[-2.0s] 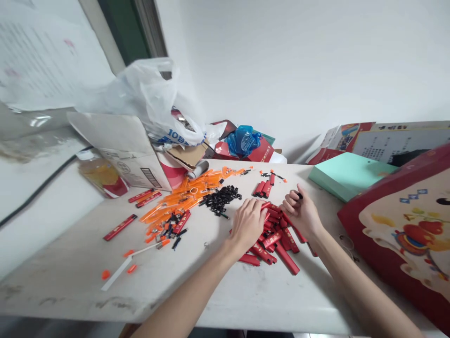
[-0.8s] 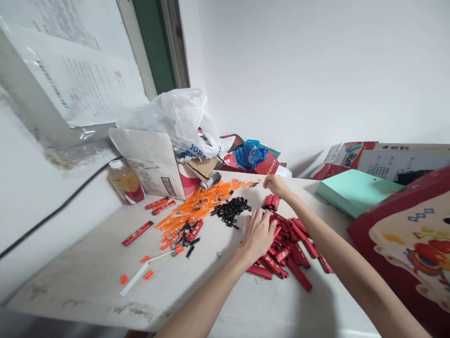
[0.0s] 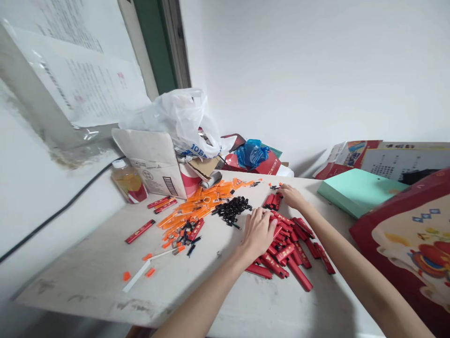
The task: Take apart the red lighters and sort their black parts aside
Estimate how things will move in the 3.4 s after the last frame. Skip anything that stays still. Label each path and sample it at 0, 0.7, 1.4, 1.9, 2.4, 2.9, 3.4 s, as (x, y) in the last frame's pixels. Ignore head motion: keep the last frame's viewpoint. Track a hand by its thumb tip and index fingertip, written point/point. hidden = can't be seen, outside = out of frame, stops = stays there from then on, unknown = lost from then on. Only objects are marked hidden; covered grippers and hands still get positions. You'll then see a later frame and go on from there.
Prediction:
red lighter: (279, 193) (283, 204) (280, 213) (281, 216) (281, 223) stops
left hand: (275, 220)/(274, 219) (280, 218)/(274, 201) (280, 214)/(277, 225) (282, 215)/(278, 228) (284, 223)/(283, 231) (283, 226)/(281, 234) (284, 226)/(281, 238)
right hand: (278, 198)/(277, 192) (288, 207)/(289, 202) (287, 223)/(279, 210) (287, 226)/(279, 218) (284, 229)/(280, 226) (286, 234)/(281, 232) (287, 232)/(282, 231)

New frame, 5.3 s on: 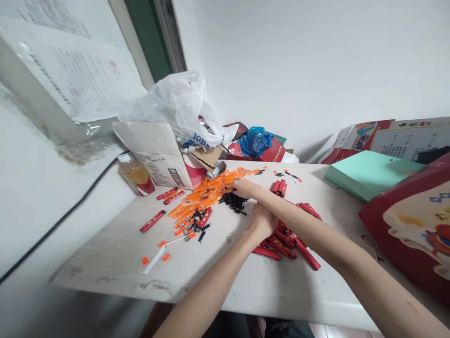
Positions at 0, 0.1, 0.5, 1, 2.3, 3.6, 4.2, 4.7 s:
red lighter: hidden hidden hidden (284, 186) (287, 197) (280, 198) (285, 206) (284, 208)

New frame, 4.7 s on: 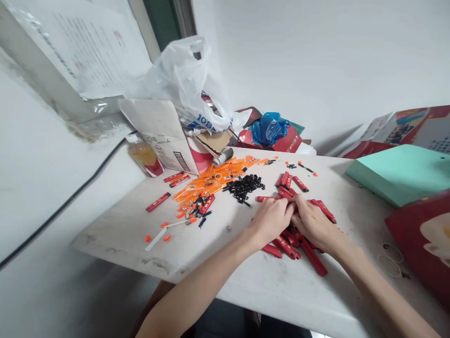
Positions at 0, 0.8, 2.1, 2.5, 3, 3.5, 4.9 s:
red lighter: (300, 184) (300, 184) (300, 184) (300, 184) (300, 183) (300, 187) (295, 198)
left hand: (293, 205)/(293, 213) (297, 204)/(283, 216) unknown
right hand: (295, 214)/(293, 212) (300, 212)/(292, 210) (239, 181)/(240, 178) (283, 162)/(282, 161) (301, 185)/(304, 186) (301, 191)/(299, 187) (300, 205)/(289, 199)

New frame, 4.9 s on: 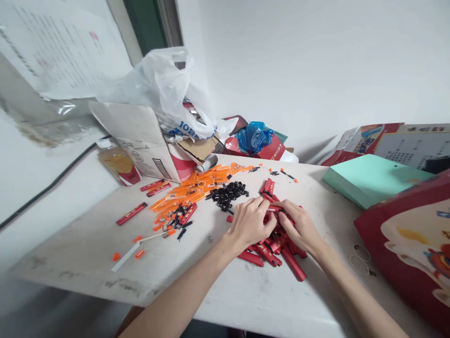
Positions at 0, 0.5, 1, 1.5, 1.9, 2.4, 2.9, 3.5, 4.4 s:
left hand: (270, 214)/(269, 213) (270, 218)/(270, 216) (268, 218)/(269, 217) (269, 217)/(268, 216) (269, 218)/(267, 217) (269, 219)/(267, 218) (267, 215)/(266, 216) (269, 214)/(265, 216) (284, 209)/(268, 223)
right hand: (280, 213)/(270, 208) (279, 217)/(273, 219) (280, 218)/(277, 224) (284, 219)/(277, 225) (280, 220)/(269, 220) (278, 220)/(275, 225) (284, 217)/(268, 213) (279, 210)/(267, 208) (286, 206)/(285, 211)

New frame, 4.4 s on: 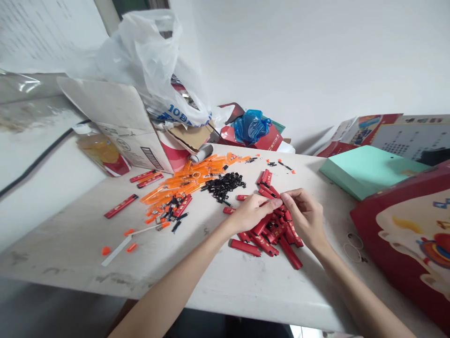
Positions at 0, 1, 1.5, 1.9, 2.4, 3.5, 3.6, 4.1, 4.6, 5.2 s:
left hand: (282, 201)/(265, 215) (282, 200)/(263, 212) (283, 200)/(264, 215) (278, 203)/(269, 206) (276, 207)/(266, 206) (277, 210)/(265, 209) (278, 209)/(266, 209) (277, 210)/(266, 209) (277, 212)/(266, 211) (275, 204)/(264, 202)
right hand: (285, 197)/(283, 202) (285, 194)/(284, 200) (286, 195)/(285, 200) (287, 197)/(276, 196) (282, 208)/(272, 206) (282, 211)/(275, 215) (282, 208)/(275, 216) (284, 208)/(272, 216) (280, 212)/(275, 218) (286, 194)/(278, 199)

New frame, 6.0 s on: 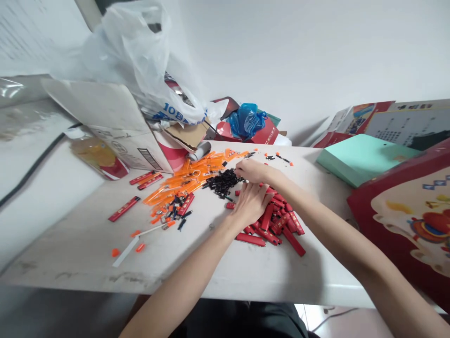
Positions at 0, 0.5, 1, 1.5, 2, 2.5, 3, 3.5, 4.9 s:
red lighter: hidden hidden hidden (265, 166) (265, 168) (265, 165) (269, 180) (264, 184) (264, 195)
left hand: (270, 194)/(270, 185) (270, 194)/(269, 186) (259, 184)/(260, 184) (258, 184)/(260, 180) (266, 172)/(262, 169) (265, 171)/(263, 169) (264, 184)/(264, 178) (257, 188)/(260, 183) (248, 197)/(255, 198)
right hand: (234, 172)/(239, 176) (261, 159)/(250, 161) (313, 177)/(311, 178) (303, 175)/(295, 173) (304, 176)/(296, 175) (299, 172)/(292, 171) (273, 190)/(266, 189) (269, 194)/(260, 184) (263, 201)/(254, 188)

